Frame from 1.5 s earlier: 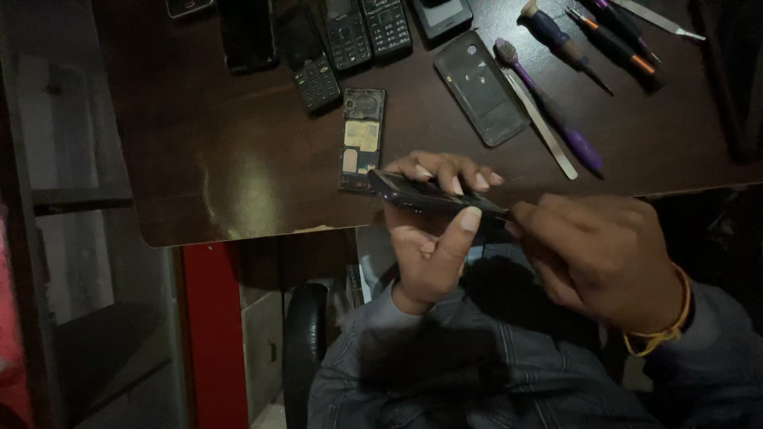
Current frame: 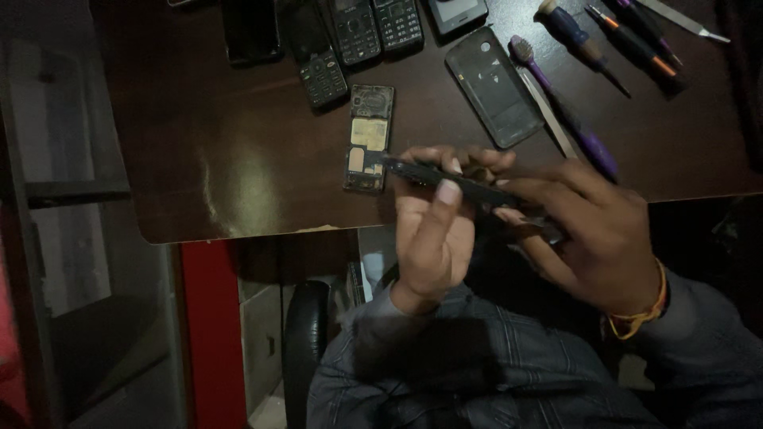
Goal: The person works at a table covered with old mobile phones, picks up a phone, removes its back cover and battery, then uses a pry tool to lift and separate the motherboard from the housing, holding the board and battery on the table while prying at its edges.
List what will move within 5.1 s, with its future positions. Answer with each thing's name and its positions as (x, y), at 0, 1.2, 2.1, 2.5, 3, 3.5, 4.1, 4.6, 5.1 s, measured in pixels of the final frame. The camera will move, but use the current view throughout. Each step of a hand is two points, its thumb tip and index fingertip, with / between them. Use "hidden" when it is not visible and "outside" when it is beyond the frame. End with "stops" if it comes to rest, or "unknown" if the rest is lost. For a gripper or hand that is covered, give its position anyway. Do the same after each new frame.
black keypad phone body with screen and blue circuit board: (455, 188) (453, 192) (446, 195) (442, 193) (439, 197) (442, 194) (453, 195) stops
phone front cover with keypad: (458, 181) (454, 188) (449, 187) (444, 186) (437, 190) (439, 187) (449, 187) stops
flat metal pry tool: (536, 223) (523, 204) (508, 196) (496, 200) (482, 204) (482, 199) (478, 204) (483, 203) (483, 199)
left hand: (448, 190)/(440, 157) (468, 209)/(410, 163) (474, 204)/(412, 179) (470, 201)/(409, 175) (476, 212)/(412, 177) (489, 209)/(418, 175) (495, 205)/(424, 179) stops
right hand: (502, 221)/(508, 186) (550, 206)/(536, 190) (530, 197)/(520, 179) (512, 208)/(501, 177) (513, 209)/(494, 189) (512, 207)/(491, 184) (504, 219)/(485, 188) (515, 227)/(493, 187) (509, 212)/(494, 181)

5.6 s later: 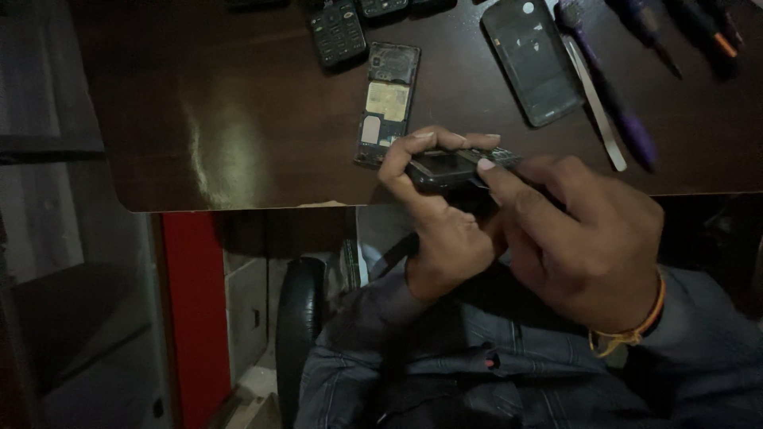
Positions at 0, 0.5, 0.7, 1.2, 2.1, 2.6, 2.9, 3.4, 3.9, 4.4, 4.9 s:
black keypad phone body with screen and blue circuit board: (459, 169) (466, 172) (465, 175) (463, 161) (465, 155) (464, 143) (483, 156) (506, 183) (510, 182) (503, 181) (500, 179)
phone front cover with keypad: (461, 161) (467, 162) (473, 160) (469, 145) (537, 102) (648, 36) stops
flat metal pry tool: (479, 184) (486, 189) hidden hidden (663, 127) (623, 151) (600, 165) (563, 186) (568, 182) (532, 277) (522, 273)
left hand: (510, 188)/(434, 147) (519, 199)/(439, 151) (524, 205)/(439, 150) (508, 181)/(419, 116) (476, 204)/(409, 71) (467, 166)/(444, 74) (475, 176)/(470, 92) (496, 195)/(496, 116) (497, 201)/(495, 115) (474, 247)/(488, 105) (475, 239)/(480, 101)
right hand: (506, 201)/(492, 167) (514, 204)/(496, 178) (513, 190)/(503, 159) (530, 181)/(539, 141) (623, 142)/(632, 129) (714, 94)/(711, 84) (645, 158)/(653, 131) (528, 207)/(545, 130) (528, 201)/(562, 137) (546, 263)/(551, 241) (537, 257)/(535, 237)

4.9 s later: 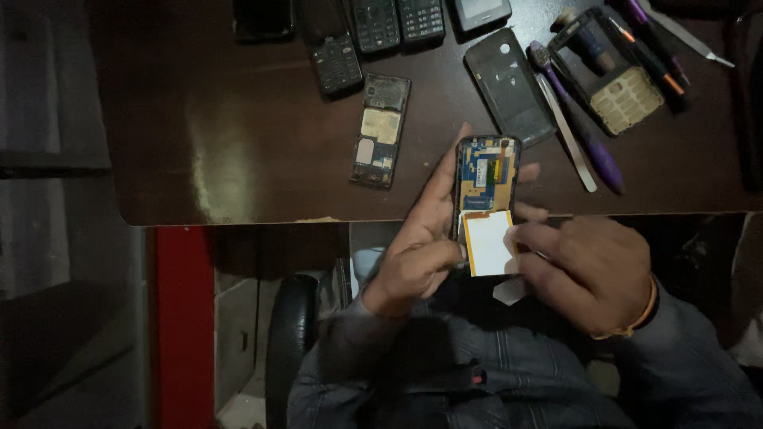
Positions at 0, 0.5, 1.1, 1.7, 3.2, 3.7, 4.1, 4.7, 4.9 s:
black keypad phone body with screen and blue circuit board: (486, 199) (455, 180) (431, 157) (447, 151) (461, 151) (454, 150) (450, 152) stops
flat metal pry tool: (510, 291) (476, 238) (506, 177) hidden (534, 134) (532, 122) (542, 120) (574, 113) (571, 123)
left hand: (463, 256)/(466, 127) (439, 195)/(446, 130) (433, 166)/(400, 111) (448, 170)/(432, 115) (470, 186)/(436, 159) (472, 175)/(431, 159) (466, 177)/(425, 161) (453, 207)/(411, 192) (458, 202)/(416, 184)
right hand: (523, 275)/(521, 255) (495, 227)/(489, 206) (503, 182)/(507, 160) (570, 151)/(580, 115) (545, 165)/(536, 142) (537, 166)/(523, 129) (521, 154)/(533, 136) (558, 147)/(556, 131) (550, 156)/(550, 140)

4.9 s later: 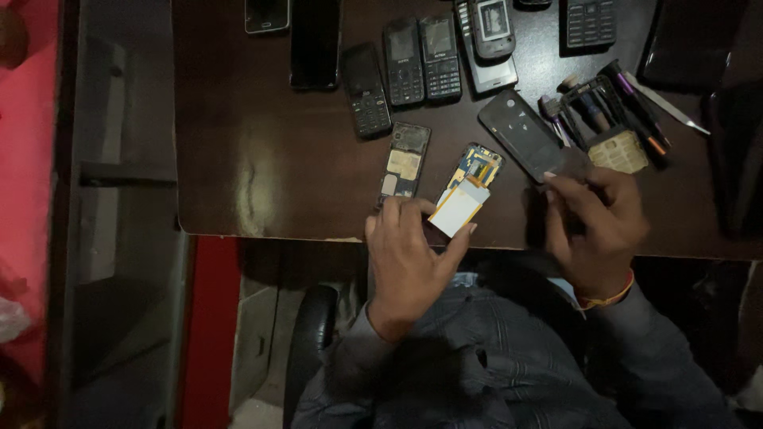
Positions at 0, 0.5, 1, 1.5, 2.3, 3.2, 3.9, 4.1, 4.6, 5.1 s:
flat metal pry tool: (575, 166) (505, 181) (502, 185) (502, 184) (497, 182) (493, 185) (496, 186) (494, 186) (494, 184) (505, 184)
left hand: (469, 229)/(433, 211) (471, 222)/(435, 201) (466, 227)/(431, 209) (470, 225)/(437, 206) (466, 234)/(448, 199) (469, 225)/(452, 196) (469, 232)/(454, 200) (468, 231)/(456, 202) (471, 238)/(457, 205) (487, 236)/(473, 202)
right hand: (555, 193)/(555, 179) (505, 224)/(499, 188) (503, 219)/(489, 185) (505, 221)/(489, 189) (496, 218)/(488, 191) (496, 224)/(485, 193) (494, 223)/(485, 192) (498, 218)/(485, 187) (498, 214)/(488, 187) (511, 209)/(499, 186)

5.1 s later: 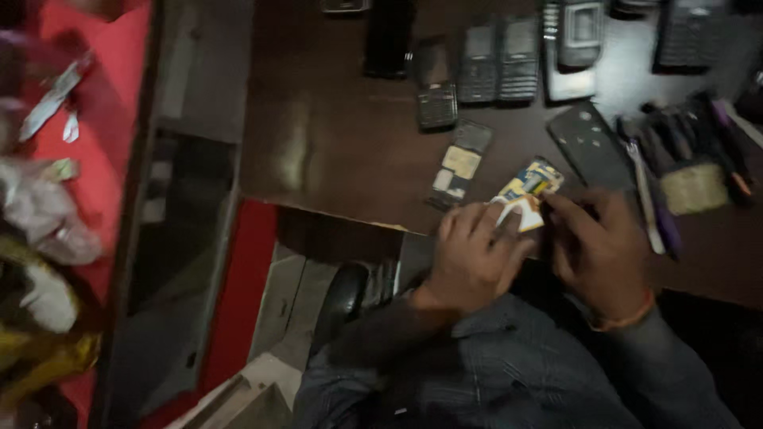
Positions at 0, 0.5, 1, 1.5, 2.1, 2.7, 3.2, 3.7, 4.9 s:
black keypad phone body with screen and blue circuit board: (522, 195) (523, 198) (523, 198) (513, 198) (509, 202) (525, 214) (528, 216) (523, 219) (527, 223)
flat metal pry tool: (552, 194) (563, 182) (565, 189) (555, 198) (538, 182) (566, 209) (574, 215) (534, 214) (536, 217)
left hand: (524, 243)/(515, 207) (260, 152)/(179, 157) (476, 240)/(458, 209) (514, 241)/(494, 200) (498, 245)/(494, 216) (505, 250)/(503, 220) (498, 244)/(498, 218) (497, 253)/(501, 232) (499, 256)/(505, 234)
right hand: (553, 220)/(546, 195) (569, 213)/(561, 191) (574, 211)/(570, 190) (570, 215)/(561, 195) (554, 210)/(544, 181) (572, 245)/(569, 209) (590, 237)/(587, 216) (570, 237)/(550, 209) (578, 240)/(552, 211)

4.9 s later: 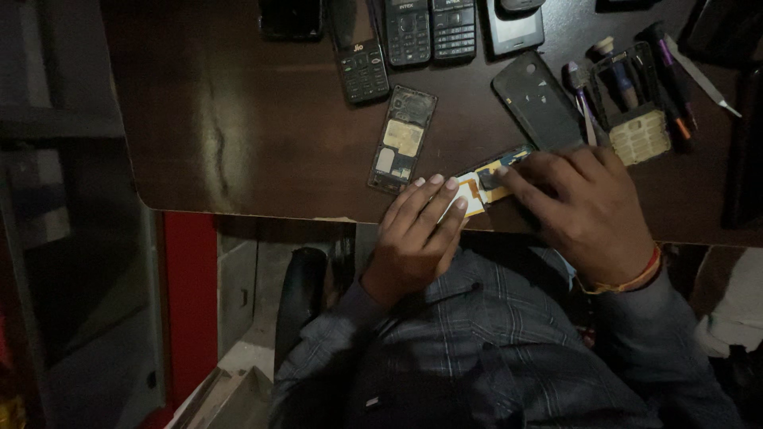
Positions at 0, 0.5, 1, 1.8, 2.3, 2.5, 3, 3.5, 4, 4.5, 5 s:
flat metal pry tool: (490, 179) (493, 180) (491, 177) (492, 174) (491, 172) (505, 174) (505, 186) (497, 173) (494, 175) stops
right hand: (533, 196)/(505, 171) (526, 198)/(507, 169) (522, 192)/(506, 161) (523, 195)/(508, 166) (521, 192)/(504, 160) (525, 201)/(516, 166) (519, 195)/(521, 177) (511, 183)/(510, 161) (512, 183)/(508, 161) (511, 182)/(504, 161) (512, 186)/(504, 167)

